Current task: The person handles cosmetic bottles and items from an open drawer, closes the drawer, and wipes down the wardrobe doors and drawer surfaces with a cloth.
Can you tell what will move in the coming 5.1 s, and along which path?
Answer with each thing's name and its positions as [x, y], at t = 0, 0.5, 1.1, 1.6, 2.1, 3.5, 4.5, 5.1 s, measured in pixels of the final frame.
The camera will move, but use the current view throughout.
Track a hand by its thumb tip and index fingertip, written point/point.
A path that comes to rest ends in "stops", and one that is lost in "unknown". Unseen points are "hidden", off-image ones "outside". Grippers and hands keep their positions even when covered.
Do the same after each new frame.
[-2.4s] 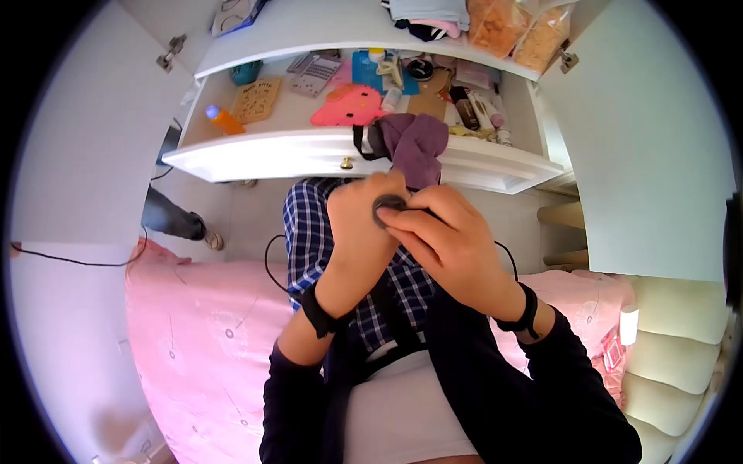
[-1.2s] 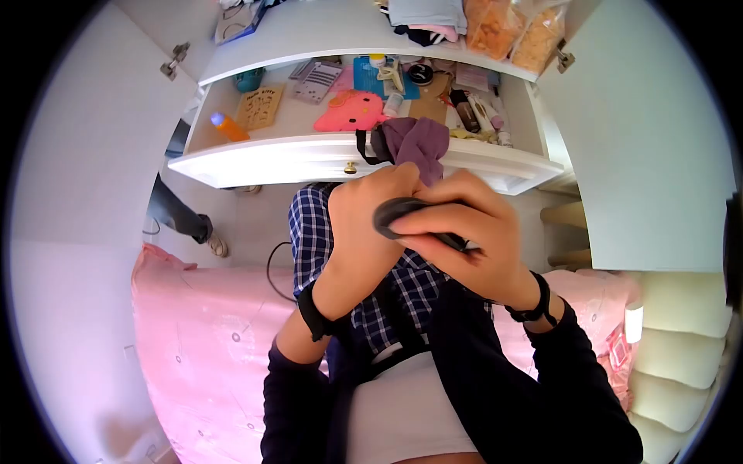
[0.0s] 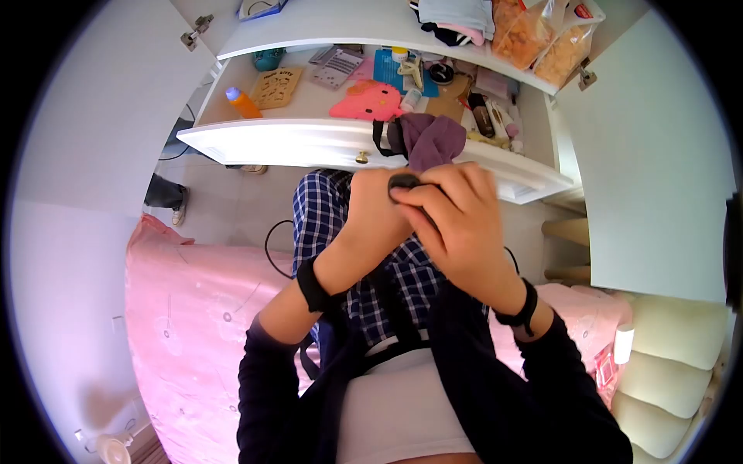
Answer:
black makeup puff: [406, 186] [391, 188] [458, 142] [331, 177] [321, 202] [349, 182] [318, 214] [410, 155]
left hand: [429, 201]/[416, 202] [418, 188]/[408, 192] [365, 133]/[354, 147] [361, 143]/[353, 146] [355, 155]/[333, 162] [349, 200]/[344, 207] [360, 206]/[347, 201] [350, 193]/[343, 194]
right hand: [407, 216]/[407, 201] [393, 196]/[396, 180] [402, 160]/[414, 139] [320, 197]/[319, 185] [319, 216]/[317, 208] [337, 203]/[336, 187] [326, 245]/[318, 235] [368, 182]/[366, 162]

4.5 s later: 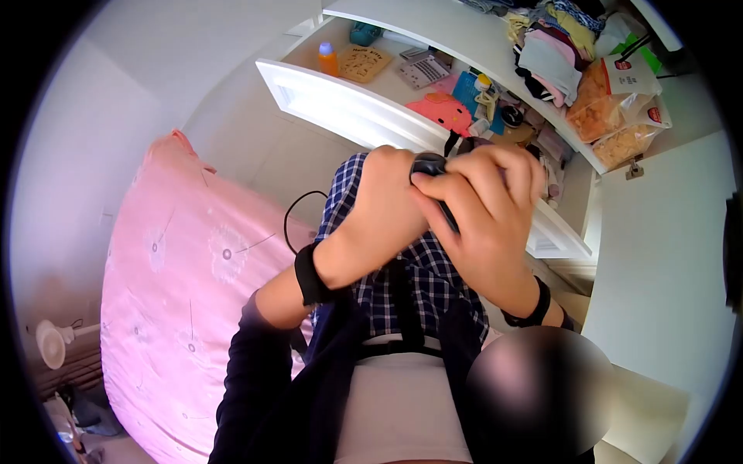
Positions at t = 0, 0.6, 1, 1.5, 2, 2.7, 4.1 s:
black makeup puff: [432, 180] [544, 168] [529, 201] [434, 204] [489, 198] [425, 212] [406, 204]
left hand: [447, 194]/[438, 184] [436, 180]/[431, 178] [430, 185]/[426, 181] [429, 145]/[413, 154] [438, 173]/[430, 169] [432, 181]/[418, 182] [428, 193]/[415, 188]
right hand: [420, 210]/[428, 197] [498, 173]/[512, 156] [455, 214]/[472, 193] [416, 232]/[421, 215] [439, 226]/[455, 210] [408, 213]/[426, 199] [400, 219]/[413, 219]

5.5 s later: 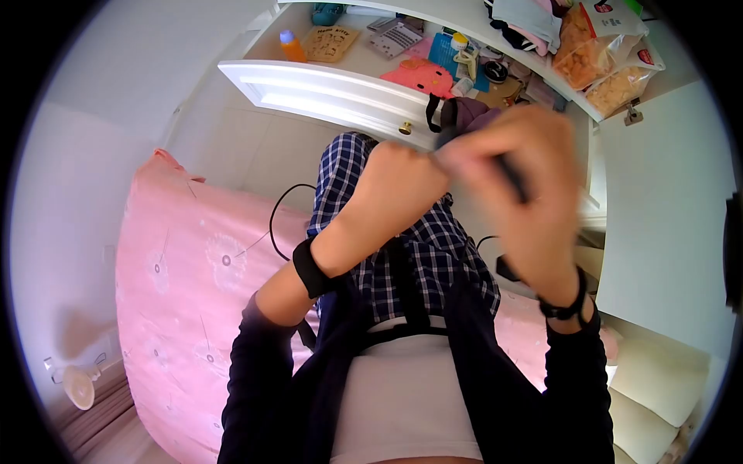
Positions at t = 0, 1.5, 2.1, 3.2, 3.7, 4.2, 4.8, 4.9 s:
black makeup puff: [485, 157] [341, 311] [560, 170] [558, 151] [452, 121] [420, 157] [546, 161] [573, 163]
left hand: [432, 178]/[428, 173] [433, 79]/outside [440, 97]/[417, 99] [433, 108]/[421, 110] [441, 122]/[431, 129] [432, 150]/[426, 150] [427, 172]/[418, 173] [433, 166]/[423, 173]
right hand: [453, 158]/[474, 155] [362, 347]/[291, 310] [573, 178]/[531, 133] [532, 154]/[560, 122] [447, 130]/[452, 109] [426, 168]/[421, 147] [513, 166]/[522, 133] [502, 166]/[512, 137]

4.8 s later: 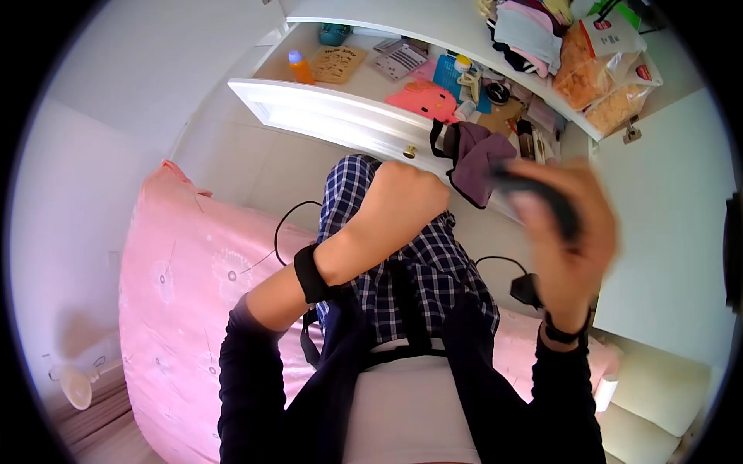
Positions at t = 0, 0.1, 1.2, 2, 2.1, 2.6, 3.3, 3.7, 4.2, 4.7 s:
black makeup puff: [540, 200] [565, 200] [474, 201] [494, 202] [408, 209] [402, 213] [402, 240] [405, 241] [325, 346] [331, 396]
left hand: [430, 200]/[422, 202] [436, 195]/[426, 202] [442, 193]/[436, 195] [443, 194]/[430, 189] [445, 202]/[435, 190] [434, 185]/[418, 178] [385, 114]/[368, 124] [364, 97]/[337, 119] [369, 155]/[352, 157] [384, 205]/[398, 181]
right hand: [509, 204]/[518, 173] [499, 204]/[509, 176] [454, 213]/[465, 192] [437, 195]/[445, 180] [404, 210]/[407, 197] [396, 213]/[396, 194] [386, 245]/[386, 220] [385, 258]/[384, 217] [325, 355]/[292, 323] [337, 405]/[298, 386]

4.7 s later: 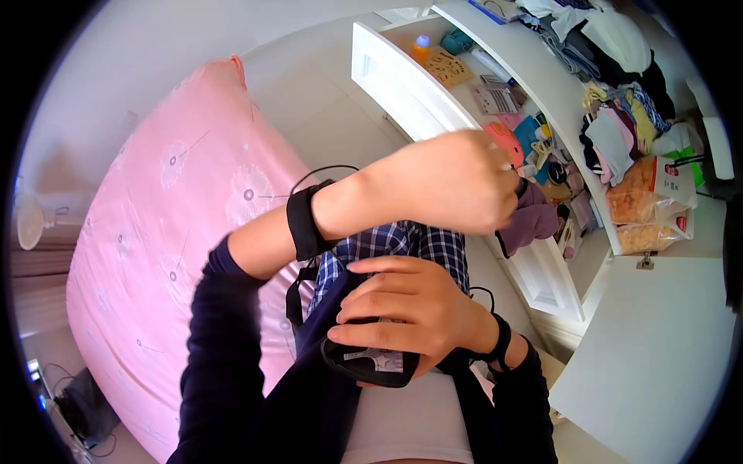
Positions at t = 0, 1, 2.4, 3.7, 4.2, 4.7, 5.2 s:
black makeup puff: [369, 357] [450, 322] [470, 221] [516, 264] [576, 307] [554, 264] [564, 260]
left hand: [484, 210]/[509, 199] [609, 78]/[554, 78] [496, 180]/[486, 178] [525, 158]/[518, 144] [531, 185]/[518, 180] [517, 215]/[507, 211] [522, 180]/[534, 159]
right hand: [364, 370]/[341, 334] [450, 343]/[473, 330] [475, 214]/[491, 203] [515, 261]/[524, 250] [586, 295]/[593, 287] [564, 248]/[564, 244] [575, 248]/[575, 244]

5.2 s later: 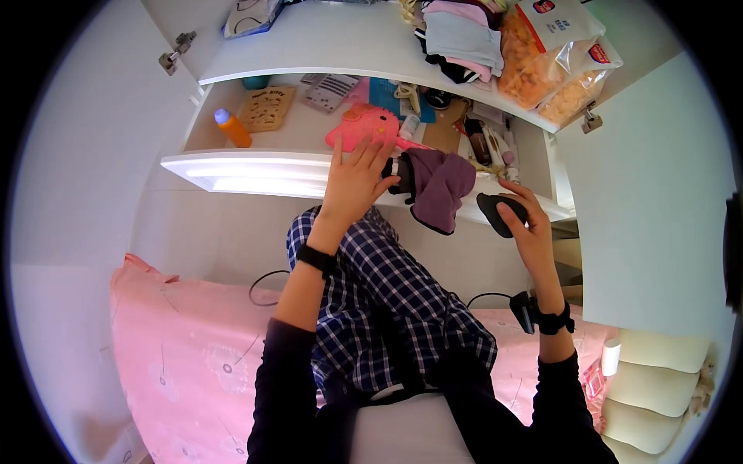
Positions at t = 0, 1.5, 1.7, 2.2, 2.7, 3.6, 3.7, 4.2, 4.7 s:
black makeup puff: [502, 212] [413, 135] [406, 132] hidden hidden [379, 132] stops
orange spray bottle with lavender top: [232, 128] [232, 128] [232, 128] [232, 128] [212, 101] [485, 290] [462, 289] [446, 273] [457, 268]
left hand: [397, 175]/[390, 143] [401, 194]/[391, 175] [399, 198]/[391, 169] [398, 211]/[387, 169] [352, 191]/[321, 155] [393, 164]/[378, 183] [393, 168]/[378, 189] [354, 175]/[346, 187] [348, 175]/[340, 187]
right hand: [501, 205]/[500, 194] [402, 107]/[402, 113] [395, 117]/[402, 113] [238, 142]/[236, 102] [213, 113]/[211, 89] [455, 291]/[468, 252] [440, 287]/[430, 257] [428, 271]/[414, 247] [436, 264]/[429, 233]

